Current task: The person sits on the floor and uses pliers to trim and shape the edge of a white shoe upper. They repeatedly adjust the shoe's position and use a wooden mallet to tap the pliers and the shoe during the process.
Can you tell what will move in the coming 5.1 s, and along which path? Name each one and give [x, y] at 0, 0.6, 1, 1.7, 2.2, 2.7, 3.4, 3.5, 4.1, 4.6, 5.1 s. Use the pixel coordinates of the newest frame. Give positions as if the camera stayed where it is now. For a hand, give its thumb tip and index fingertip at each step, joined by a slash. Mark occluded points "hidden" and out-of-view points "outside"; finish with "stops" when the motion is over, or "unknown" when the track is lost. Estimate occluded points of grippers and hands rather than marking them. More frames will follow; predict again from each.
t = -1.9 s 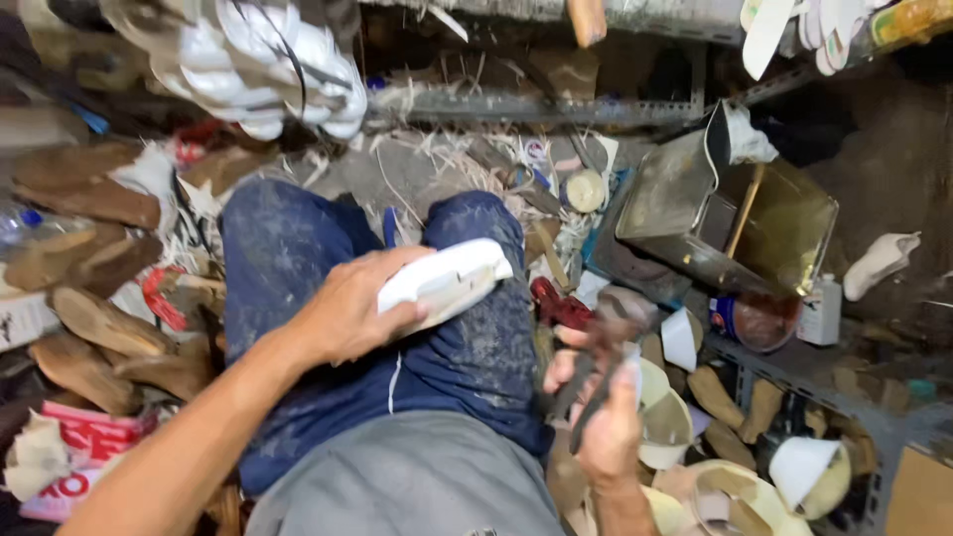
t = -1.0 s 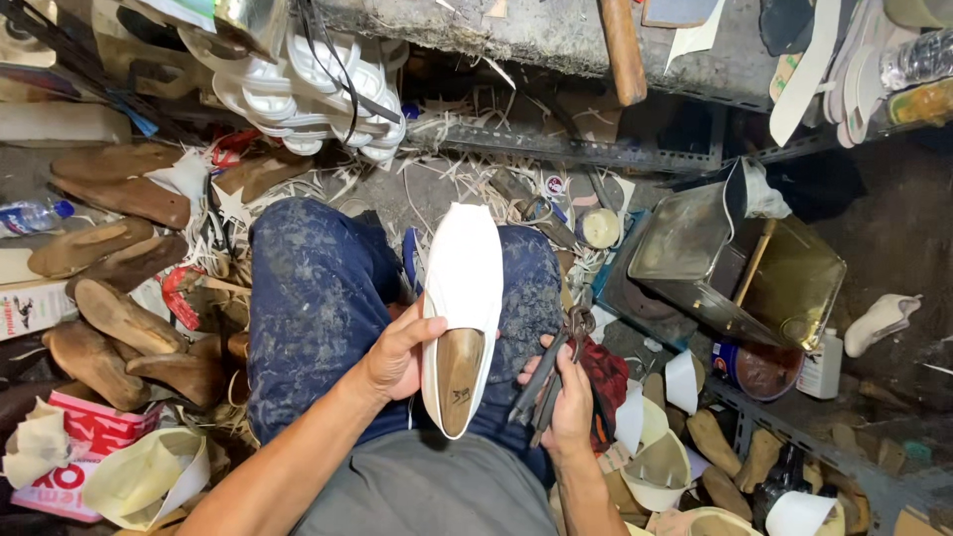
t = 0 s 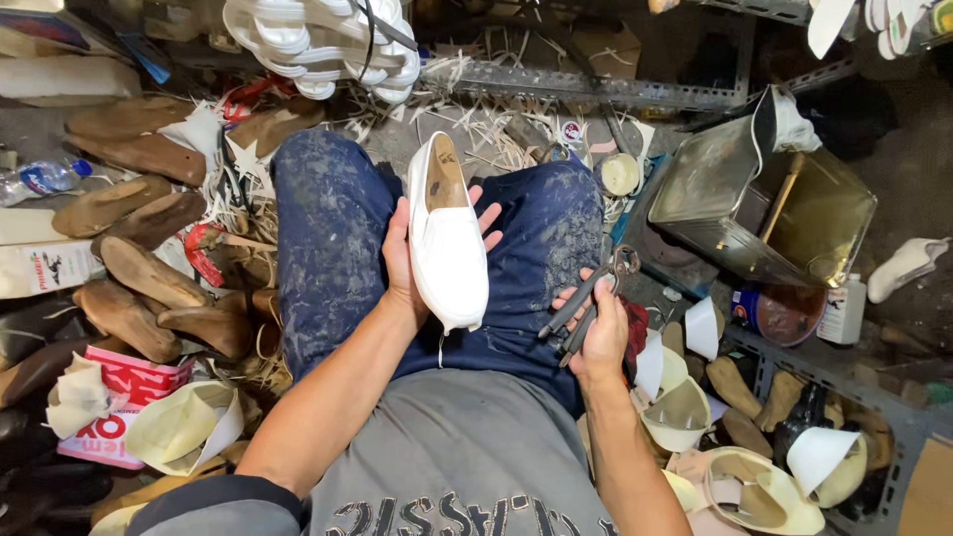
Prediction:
white shoe upper on a wooden last: [447, 234] [445, 232] [446, 224] [453, 253] [475, 220] [479, 223] [473, 210] [478, 203] [509, 222] [477, 228] [475, 234]
metal pliers with dark handles: [587, 305] [540, 378] [540, 378] [537, 373] [589, 342] [598, 268] [653, 329] [651, 336] [640, 342] [592, 297] [589, 281]
left hand: [402, 198]/[460, 183] [402, 200]/[462, 182] [403, 199]/[460, 177] [454, 326]/[423, 265] [512, 246]/[525, 191] [528, 234]/[532, 193] [546, 205]/[542, 178] [547, 199]/[539, 179] [525, 254]/[545, 205] [533, 244]/[544, 205] [536, 250]/[548, 207]
right hand: [601, 283]/[585, 274] [579, 404]/[574, 378] unknown

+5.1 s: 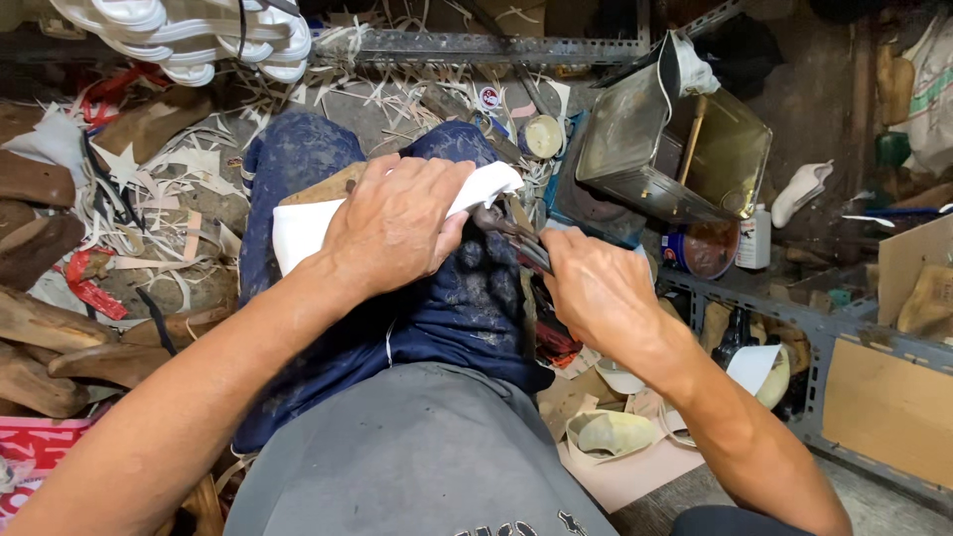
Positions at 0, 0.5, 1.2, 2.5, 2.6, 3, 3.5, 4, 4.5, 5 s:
white shoe upper on a wooden last: [395, 211] [390, 208] [407, 226] [399, 215] [400, 208] [415, 206] [428, 213] [413, 224] [401, 224] [380, 214]
metal pliers with dark handles: [521, 243] [521, 260] [528, 241] [512, 288] [512, 274] [539, 221] [519, 263] [519, 262] [509, 281] [497, 309]
left hand: [464, 219]/[469, 171] [465, 214]/[468, 163] [475, 226]/[477, 186] [474, 205]/[461, 180] [473, 204]/[468, 176] [474, 205]/[480, 176] [493, 223]/[489, 197] [493, 226]/[478, 199] [500, 230]/[474, 208] [482, 207]/[453, 195]
right hand: [551, 274]/[548, 243] [525, 282]/[522, 273] [542, 271]/[555, 270] [523, 300]/[534, 297] [526, 297]/[524, 284] [549, 245]/[533, 254] [521, 279]/[521, 271] [522, 282]/[521, 271] [519, 323]/[528, 321] outside

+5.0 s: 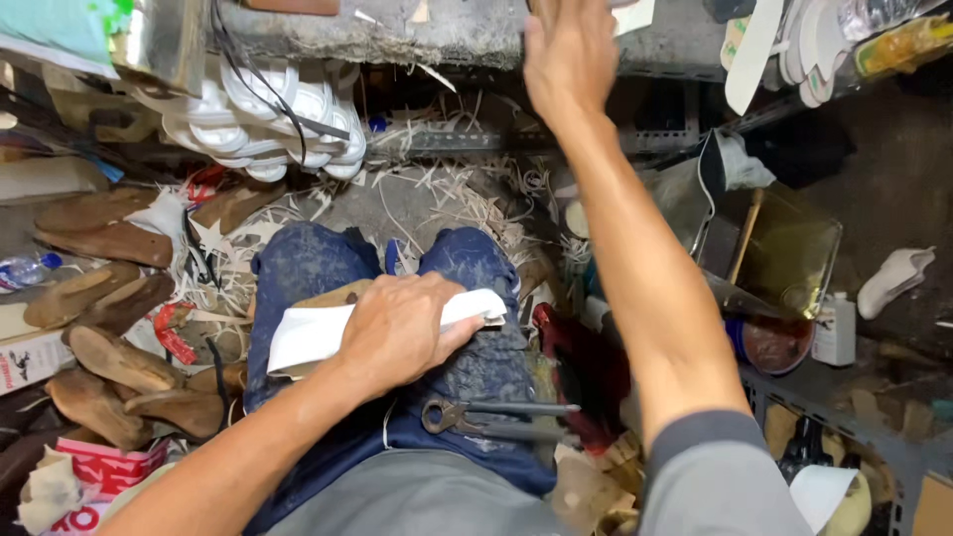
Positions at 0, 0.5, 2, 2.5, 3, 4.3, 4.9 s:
white shoe upper on a wooden last: [384, 322] [387, 332] [396, 333] [435, 305] [434, 303] [389, 342] [387, 358]
wooden-handled hammer: [554, 9] [584, 319] [587, 359] [562, 360] [562, 351] [553, 401] [562, 372]
left hand: [479, 321]/[456, 303] [482, 342]/[464, 304] [492, 337]/[474, 305] [472, 328]/[476, 279] [471, 326]/[474, 279] [468, 361]/[432, 327] [470, 377]/[437, 331]
right hand: [534, 22]/outside [559, 317]/[566, 367] [573, 338]/[572, 324] [547, 342]/[544, 338] [530, 343]/[533, 350] [509, 396]/[504, 364] [547, 370]/[533, 345]

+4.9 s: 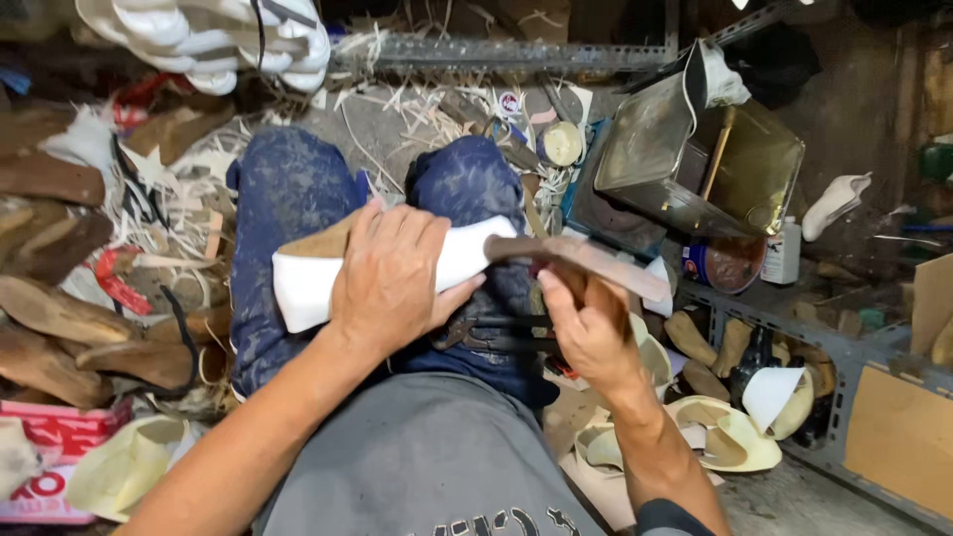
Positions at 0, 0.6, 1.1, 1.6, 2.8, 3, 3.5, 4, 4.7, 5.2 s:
white shoe upper on a wooden last: [390, 265] [396, 238] [392, 240] [408, 232] [403, 237] [412, 241] [415, 232] [407, 230] [397, 243] [358, 225]
wooden-handled hammer: [578, 268] [633, 268] [531, 168] [541, 262] [511, 204] [526, 255] [599, 286] [581, 256] outside outside
left hand: [480, 282]/[444, 234] [410, 267]/[385, 231] [417, 264]/[392, 232] [417, 259]/[394, 224] [417, 260]/[394, 229] [417, 259]/[394, 224] [417, 255]/[393, 225] [422, 258]/[395, 228] [450, 340]/[445, 341] [290, 240]/[330, 172]
right hand: [563, 266]/[544, 245] [588, 273]/[579, 276] [500, 190]/[490, 188] [501, 293]/[506, 268] [501, 225]/[481, 191] [503, 256]/[486, 220] [543, 266]/[541, 246] [507, 240]/[507, 219] outside [569, 34]/[569, 3]

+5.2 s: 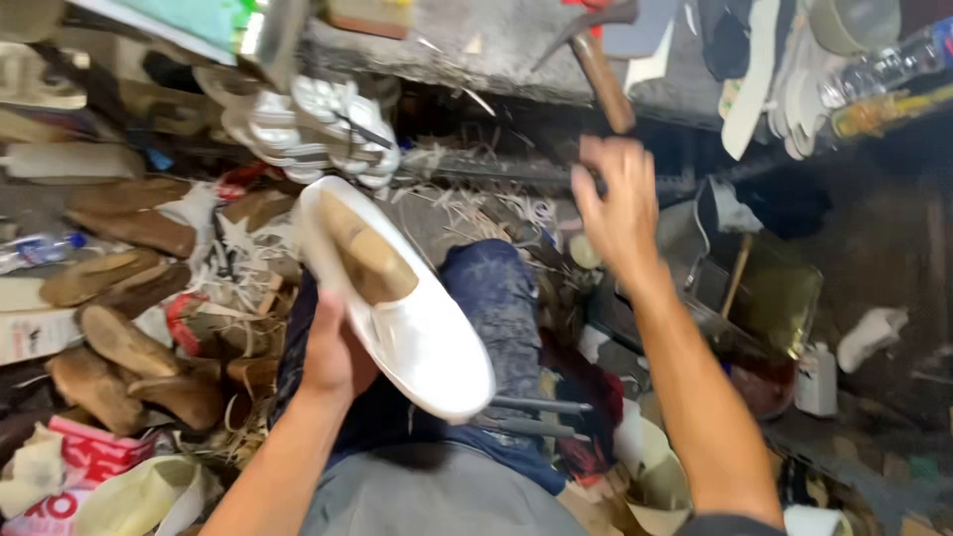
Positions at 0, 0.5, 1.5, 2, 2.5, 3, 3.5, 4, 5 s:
white shoe upper on a wooden last: [396, 298] [423, 310] [437, 320] [397, 271] [400, 255] [396, 245] [409, 252] [486, 308] [428, 261]
metal pliers with dark handles: [524, 415] [519, 418] [544, 368] [466, 362] [451, 289] [451, 269] [473, 280] [573, 396] [478, 326]
left hand: [343, 303]/[382, 256] [361, 280]/[437, 275] [389, 378]/[393, 317] [382, 286]/[383, 218] [359, 252]/[383, 219] [359, 244]/[380, 215] [387, 280]/[411, 242] [511, 359]/[531, 318] [415, 304]/[428, 229]
right hand: [579, 172]/[580, 151] [535, 424]/[541, 413] [522, 388]/[514, 373] [471, 382]/[466, 387] [463, 317]/[448, 322] [471, 304]/[475, 333] [502, 314]/[493, 327] [661, 435]/[623, 420] [479, 360]/[449, 366]

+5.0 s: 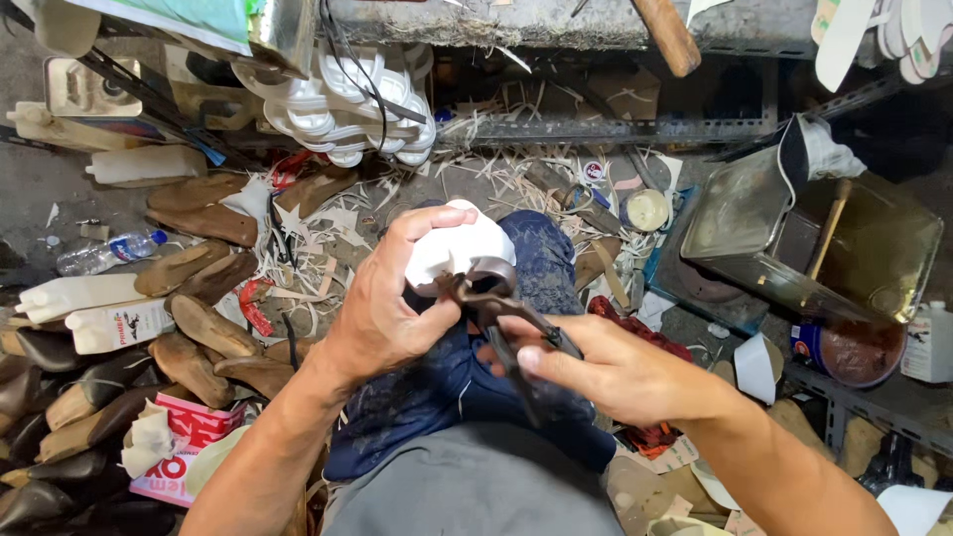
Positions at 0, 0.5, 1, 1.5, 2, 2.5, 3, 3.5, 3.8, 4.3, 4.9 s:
white shoe upper on a wooden last: [459, 250] [499, 286] [456, 259] [504, 282] [467, 257] [465, 304] [505, 283] [486, 250] [448, 235] [454, 243] [474, 254]
metal pliers with dark handles: [509, 328] [563, 401] [504, 344] [572, 387] [528, 342] [548, 422] [583, 351] [582, 374] [615, 377] [548, 355] [533, 364]
left hand: [449, 295]/[457, 216] [497, 328]/[509, 286] [471, 294]/[461, 247] [517, 329]/[520, 279] [485, 302]/[450, 214] [468, 378]/[487, 316] [505, 336]/[527, 267] [487, 281]/[488, 215] [464, 251]/[449, 167] [456, 266]/[461, 179] [470, 282]/[488, 204]
right hand: [518, 355]/[488, 359] [563, 444]/[532, 415] [498, 360]/[490, 366] [589, 450]/[575, 387] [520, 357]/[526, 322] [544, 405]/[543, 376] [642, 392]/[597, 320] [595, 419]/[586, 374] [659, 360]/[580, 355] [539, 388]/[524, 385] [537, 412]/[508, 383]

